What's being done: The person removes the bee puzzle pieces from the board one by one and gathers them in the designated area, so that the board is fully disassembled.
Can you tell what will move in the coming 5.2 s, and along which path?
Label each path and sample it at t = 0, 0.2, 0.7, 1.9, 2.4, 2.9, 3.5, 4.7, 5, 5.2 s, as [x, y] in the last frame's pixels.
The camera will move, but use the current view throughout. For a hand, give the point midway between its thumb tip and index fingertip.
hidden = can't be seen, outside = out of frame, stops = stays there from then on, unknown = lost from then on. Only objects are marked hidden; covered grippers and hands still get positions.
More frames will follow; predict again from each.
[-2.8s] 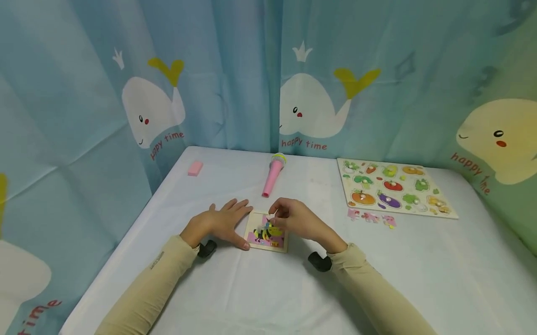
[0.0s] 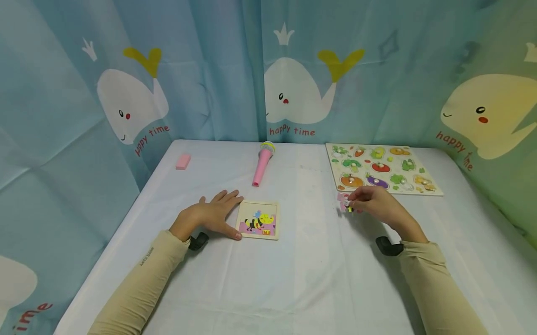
right hand: [359, 203] [359, 205] [358, 208] [318, 202] [293, 203] [273, 212] [268, 220] [268, 218] [269, 212] [272, 210]

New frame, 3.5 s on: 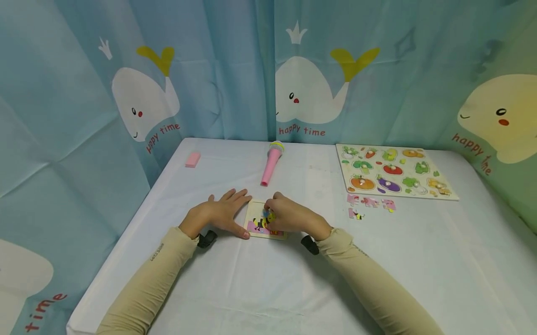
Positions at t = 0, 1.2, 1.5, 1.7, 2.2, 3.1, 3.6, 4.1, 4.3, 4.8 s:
jigsaw piece with blue wing and bee stripes: [265, 221] [265, 220] [266, 219] [269, 216] [279, 214] [322, 208] [349, 203] [373, 203] [374, 208] [376, 215]
right hand: [276, 221] [276, 218] [278, 212] [280, 210] [293, 207] [333, 203] [359, 196] [384, 197] [386, 203] [388, 212]

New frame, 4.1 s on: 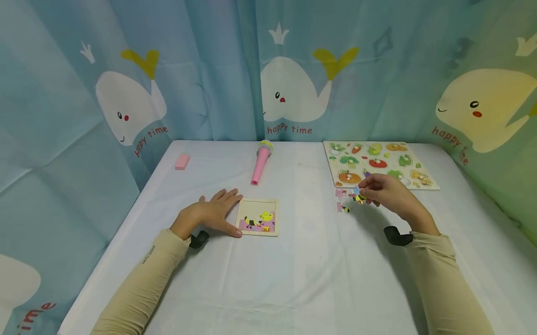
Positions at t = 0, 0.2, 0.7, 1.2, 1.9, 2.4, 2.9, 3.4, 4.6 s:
jigsaw piece with blue wing and bee stripes: [358, 195] [359, 200] [362, 208] stops
right hand: [370, 190] [371, 196] [374, 205] [375, 207] [367, 201] [343, 202] [316, 209] [293, 216] [277, 217]

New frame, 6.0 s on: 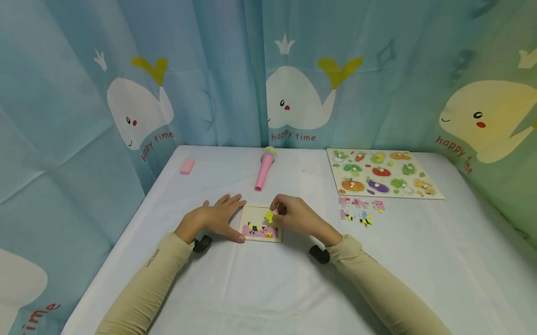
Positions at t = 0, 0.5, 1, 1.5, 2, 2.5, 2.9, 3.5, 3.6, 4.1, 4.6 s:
jigsaw piece with yellow bee face: [271, 217] [281, 213] [298, 212] [319, 214] [336, 212] [361, 204] [377, 205] [385, 216] [384, 217] stops
right hand: [284, 216] [295, 212] [310, 210] [331, 212] [350, 209] [374, 201] [390, 201] [401, 213] [401, 215] [398, 218] [399, 220]

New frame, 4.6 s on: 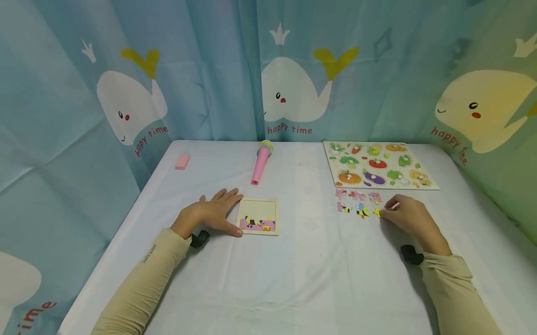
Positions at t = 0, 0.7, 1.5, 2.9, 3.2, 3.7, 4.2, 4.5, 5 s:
right hand: [396, 212] [371, 197] [319, 200] [261, 221] [261, 222] [260, 222] [259, 220] [258, 217] [259, 214]

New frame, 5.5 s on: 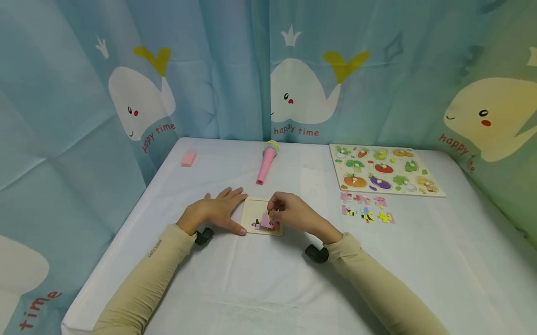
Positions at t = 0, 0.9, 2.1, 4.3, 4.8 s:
pink corner jigsaw piece with bee leg: [267, 221] [301, 221] [348, 227] hidden [353, 229]
right hand: [280, 214] [314, 213] [358, 220] [315, 215] [291, 217]

